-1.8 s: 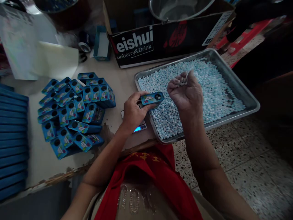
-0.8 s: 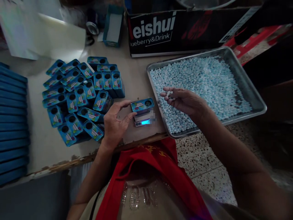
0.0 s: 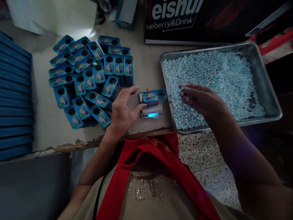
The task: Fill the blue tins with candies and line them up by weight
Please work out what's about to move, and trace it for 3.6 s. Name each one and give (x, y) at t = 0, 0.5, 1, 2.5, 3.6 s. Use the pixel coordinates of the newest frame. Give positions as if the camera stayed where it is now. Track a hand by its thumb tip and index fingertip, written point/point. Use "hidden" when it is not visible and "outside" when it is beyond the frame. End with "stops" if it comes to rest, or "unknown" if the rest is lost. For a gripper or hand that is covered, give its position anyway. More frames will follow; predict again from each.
blue candy tin: (154, 96) (154, 96) (158, 96) (165, 85) (153, 97)
handful of pale blue candies: (185, 93) (188, 86) (175, 95) (175, 93) hidden
left hand: (144, 104)/(139, 88) (145, 105)/(139, 90) (155, 101)/(155, 92) (160, 90)/(162, 80) (140, 102)/(136, 95)
right hand: (180, 89)/(180, 88) (184, 82)/(185, 82) (185, 82)/(179, 86) (183, 83)/(175, 85) (183, 99)/(180, 98)

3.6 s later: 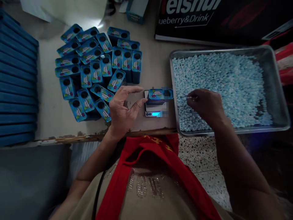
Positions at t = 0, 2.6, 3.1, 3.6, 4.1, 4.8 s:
blue candy tin: (136, 61) (161, 93) (161, 94) (161, 94) (161, 94) (176, 87)
handful of pale blue candies: hidden hidden hidden hidden (220, 89) (211, 72)
right hand: (188, 100)/(186, 99) (164, 93)/(164, 98) (184, 101)/(183, 94) (210, 77)/(208, 85) (220, 78)/(221, 93) (235, 40)/(206, 64)

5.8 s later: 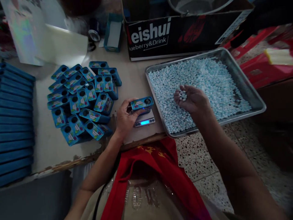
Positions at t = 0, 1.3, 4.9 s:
handful of pale blue candies: (183, 95) (174, 97) hidden
left hand: (145, 108)/(138, 100) (134, 113)/(129, 105) (67, 123)/(59, 106)
right hand: (181, 84)/(183, 89) (169, 93)/(169, 91) (170, 96)/(172, 97)

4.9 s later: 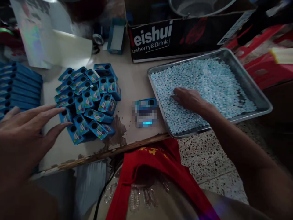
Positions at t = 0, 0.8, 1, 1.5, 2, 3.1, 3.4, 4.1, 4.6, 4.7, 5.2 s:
blue candy tin: (146, 105) (146, 105) (149, 103) (163, 97) (156, 95) (144, 106) (145, 106) (147, 107) (141, 107) stops
handful of pale blue candies: hidden (187, 96) (184, 93) (181, 86) (190, 81) (185, 101) (183, 99) (172, 103) hidden hidden hidden
left hand: (72, 123)/(65, 106) (145, 113)/(135, 98) (152, 109)/(148, 99) (165, 102)/(164, 92) (159, 101)/(155, 92) (148, 102)/(145, 97) (152, 101)/(151, 96) (151, 105)/(150, 105) (139, 105)/(137, 102) (139, 105)/(137, 102) (140, 111)/(136, 101)
right hand: (172, 96)/(174, 97) (184, 86)/(186, 91) (184, 76)/(183, 89) (194, 59)/(177, 72) (193, 66)/(189, 78) (181, 94)/(181, 95) (181, 95)/(181, 94) (164, 97)/(167, 99) (148, 104)/(145, 103) (149, 107)/(144, 99) (171, 86)/(174, 86)

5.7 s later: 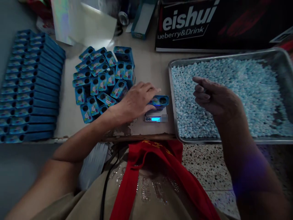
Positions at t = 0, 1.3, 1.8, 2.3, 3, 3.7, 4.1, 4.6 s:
blue candy tin: (129, 71) (134, 85) (132, 80) (157, 97) (158, 99) (158, 99) (158, 99) (180, 94)
handful of pale blue candies: hidden hidden hidden hidden hidden hidden (225, 95) (219, 78)
right hand: (198, 81)/(195, 84) (147, 83)/(134, 89) (145, 78)/(140, 84) (165, 101)/(164, 103) (182, 106)/(180, 95) (185, 102)/(188, 105) (224, 87)/(224, 95) (235, 47)/(202, 65)

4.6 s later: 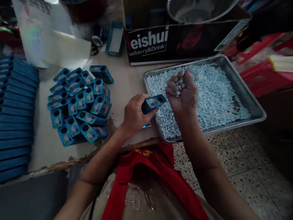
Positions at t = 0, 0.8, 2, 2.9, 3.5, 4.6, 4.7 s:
blue candy tin: (154, 102) (148, 101) (137, 115) (137, 115) (137, 115) (12, 188) (11, 186)
handful of pale blue candies: (179, 86) (195, 84) hidden hidden hidden hidden hidden
left hand: (156, 109)/(151, 100) (152, 108)/(145, 98) (121, 123)/(116, 115) (127, 125)/(121, 113) (134, 124)/(127, 107) (23, 184)/(27, 173) (21, 186)/(25, 173)
right hand: (181, 63)/(166, 76) (193, 75)/(191, 81) (147, 107)/(148, 106) (150, 106)/(154, 104) (162, 106)/(165, 103) (134, 122)/(127, 121) (134, 122)/(127, 121)

